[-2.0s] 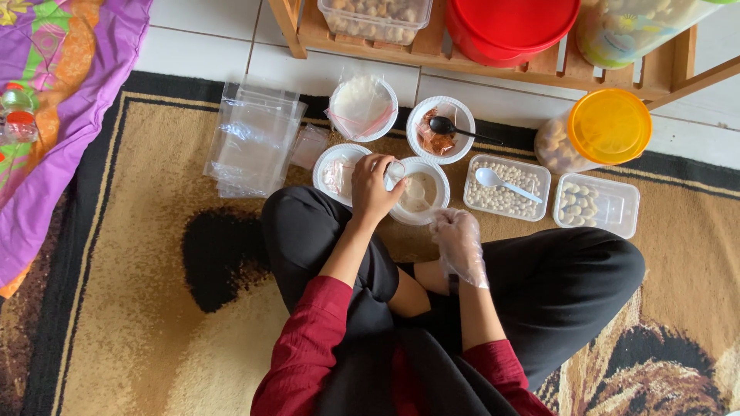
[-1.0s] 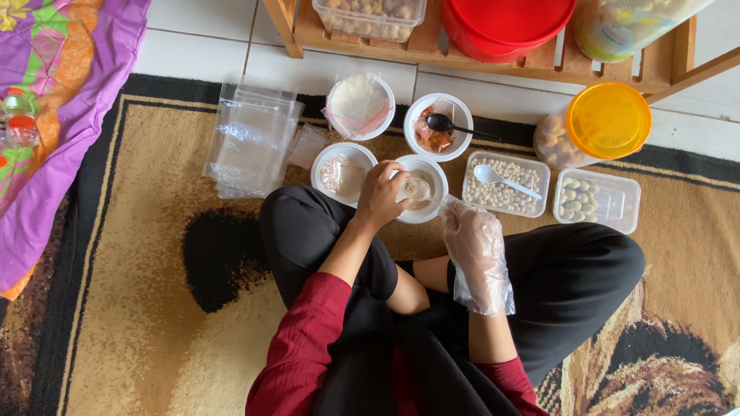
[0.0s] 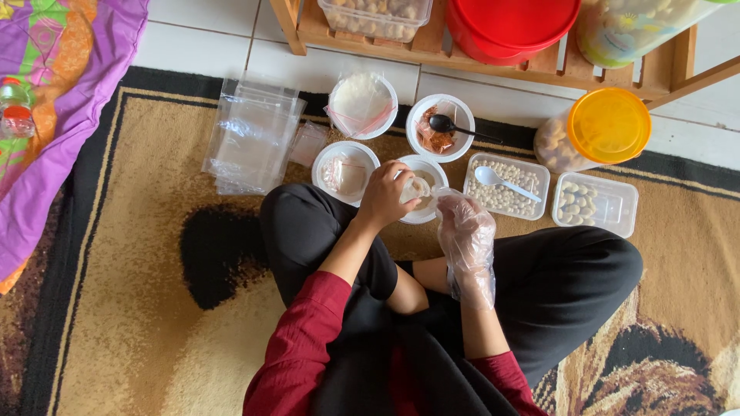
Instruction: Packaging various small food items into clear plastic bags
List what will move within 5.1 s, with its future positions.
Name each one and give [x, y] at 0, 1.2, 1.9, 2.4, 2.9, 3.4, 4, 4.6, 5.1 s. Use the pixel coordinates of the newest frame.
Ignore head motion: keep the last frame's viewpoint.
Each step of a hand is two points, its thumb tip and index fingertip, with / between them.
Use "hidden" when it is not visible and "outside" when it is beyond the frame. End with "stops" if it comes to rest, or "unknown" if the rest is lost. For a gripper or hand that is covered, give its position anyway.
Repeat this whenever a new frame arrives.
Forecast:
small clear bag of white powder: [413, 190] [401, 171] [424, 192] [426, 199] [427, 202] [426, 199] [424, 198] [423, 190] [422, 202]
left hand: [416, 202]/[413, 178] [413, 175]/[401, 156] [421, 202]/[427, 170] [419, 197]/[419, 178] [418, 195]/[418, 178] [414, 194]/[414, 177] [415, 193]/[415, 178] [417, 191]/[417, 180] [420, 201]/[423, 191]
right hand: [440, 200]/[440, 201] [459, 198]/[458, 197] [434, 204]/[440, 207] [437, 197]/[440, 201] [459, 184]/[444, 208] [419, 207]/[427, 198] [457, 186]/[442, 192] [434, 196]/[442, 189] [433, 193]/[437, 190]

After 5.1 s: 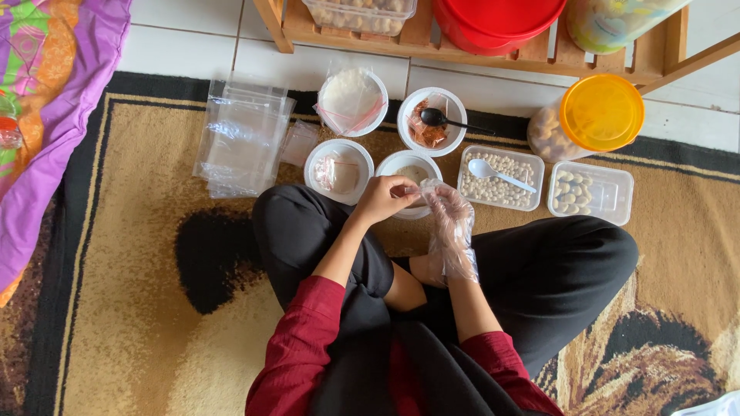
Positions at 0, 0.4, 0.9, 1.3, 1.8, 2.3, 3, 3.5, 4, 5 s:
right hand: [428, 188]/[432, 185] [425, 186]/[430, 185] [427, 194]/[433, 196] [425, 193]/[433, 191] [425, 192]/[433, 194] [433, 194]/[443, 197] [446, 191]/[441, 192] [427, 196]/[439, 200] [430, 189]/[439, 200] [438, 191]/[441, 200]

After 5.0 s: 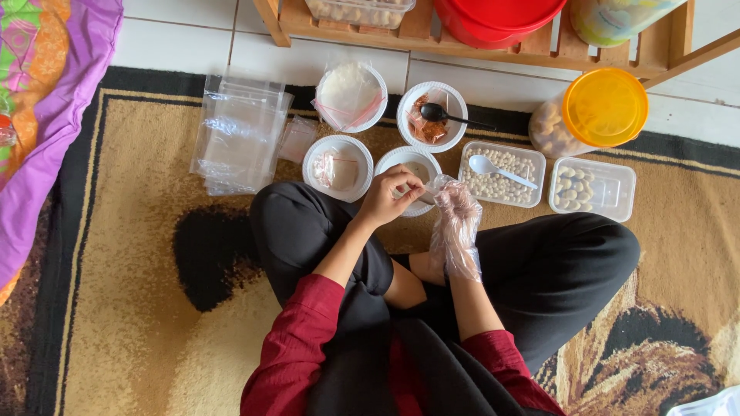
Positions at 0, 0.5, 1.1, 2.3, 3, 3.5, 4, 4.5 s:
small clear bag of white powder: [428, 194] [428, 197] [428, 195] [427, 201] [414, 201] [411, 191] [402, 191] [385, 188]
left hand: [424, 189]/[423, 189] [427, 192]/[427, 189] [423, 194]/[424, 191] [426, 203]/[420, 200] [415, 194]/[407, 177] [406, 185]/[403, 182] [403, 183]/[399, 179] [404, 189]/[400, 182]
right hand: [438, 188]/[440, 198] [433, 186]/[437, 197] [455, 186]/[440, 185] [441, 187]/[437, 196] [413, 194]/[416, 204] [430, 189]/[424, 189] [406, 193]/[407, 192] [397, 191]/[400, 190]

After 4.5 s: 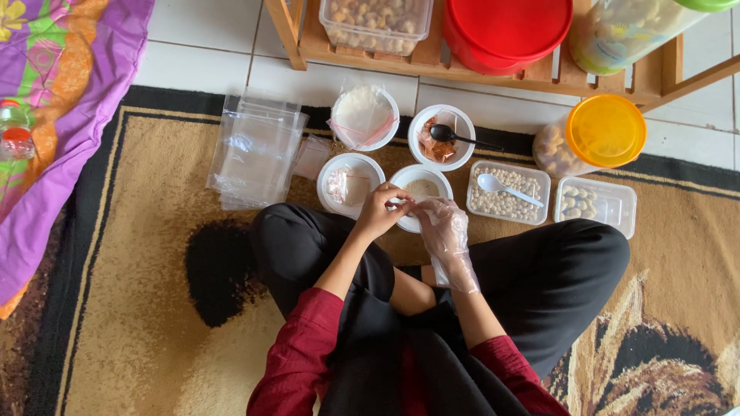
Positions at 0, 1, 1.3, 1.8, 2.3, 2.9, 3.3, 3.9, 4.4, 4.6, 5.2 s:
small clear bag of white powder: [400, 205] [354, 176] [352, 179] [353, 181] [344, 183] stops
small clear bag of red seasoning: hidden hidden hidden hidden hidden hidden hidden hidden [433, 138] [441, 136] [484, 127]
left hand: [416, 206]/[413, 199] [347, 179]/[345, 176] [349, 183]/[344, 181] [349, 179]/[341, 177] [397, 213]/[393, 217] [365, 178]/[365, 173] [374, 175]/[372, 174] [375, 176]/[373, 174] [376, 175]/[375, 173] [376, 175]/[375, 173] [375, 184]/[373, 180]
right hand: [411, 207]/[413, 207] [478, 207]/[477, 206] [468, 210]/[469, 209] [458, 199]/[459, 200] [462, 195]/[462, 195] [424, 158]/[442, 154] [438, 150]/[449, 143] [416, 145]/[423, 140] [429, 126]/[430, 131] [439, 118]/[435, 119] [505, 113]/[498, 114]

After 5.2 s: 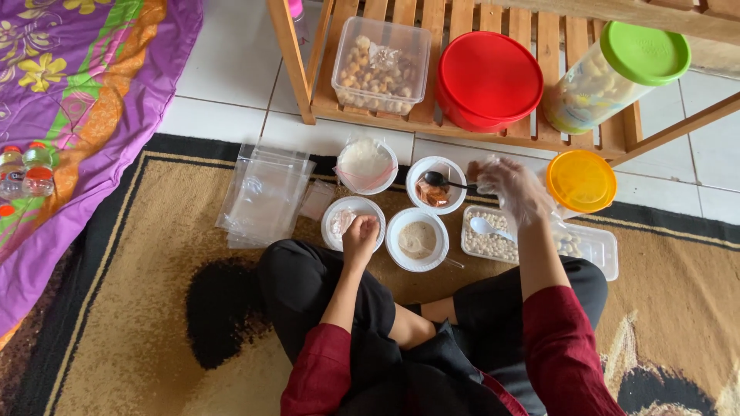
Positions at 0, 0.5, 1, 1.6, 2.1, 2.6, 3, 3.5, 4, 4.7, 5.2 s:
small clear bag of red seasoning: [474, 173] [421, 254] [427, 257] [424, 253] [426, 259] [428, 266] hidden hidden hidden hidden hidden
left hand: [377, 224]/[374, 220] [428, 260]/[426, 239] [431, 262]/[428, 248] [432, 261]/[426, 236] [427, 255]/[414, 226] [431, 254]/[429, 252] [431, 258]/[427, 259] [429, 258]/[424, 259] [421, 251]/[417, 250] [424, 257]/[420, 257] [414, 249]/[411, 245]
right hand: [492, 162]/[486, 162] [439, 242]/[433, 228] [446, 249]/[448, 245] [444, 251]/[451, 242] [448, 248]/[447, 245] [437, 260]/[435, 257] [437, 259]/[437, 263] [443, 255]/[444, 257] [426, 263]/[432, 247] [436, 254]/[437, 255] [438, 260]/[449, 232]

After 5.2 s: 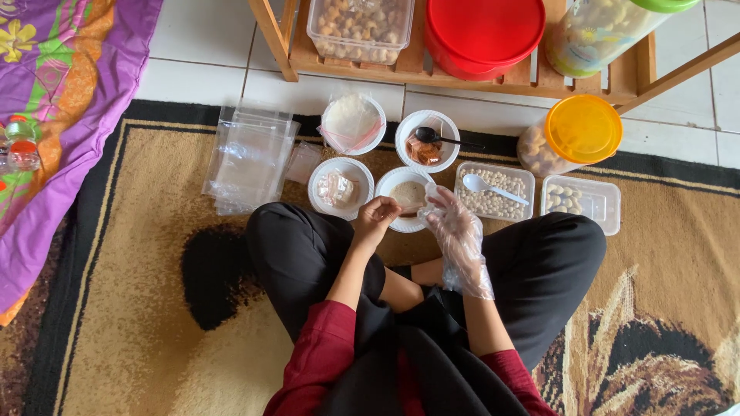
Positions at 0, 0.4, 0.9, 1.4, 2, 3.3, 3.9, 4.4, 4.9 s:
left hand: [401, 208]/[398, 204] [418, 218]/[414, 216] [408, 210]/[402, 201] [405, 210]/[406, 206] [405, 210]/[405, 207] [410, 216]/[409, 216] [401, 208]/[400, 207] [402, 209]/[402, 206] [408, 213]/[407, 211]
right hand: [421, 217]/[433, 188] [428, 210]/[435, 198] [411, 209]/[409, 205] [412, 222]/[415, 214] [415, 216]/[414, 214] [411, 220]/[416, 219] [424, 211]/[424, 205] [418, 217]/[419, 219] [410, 218]/[413, 216]

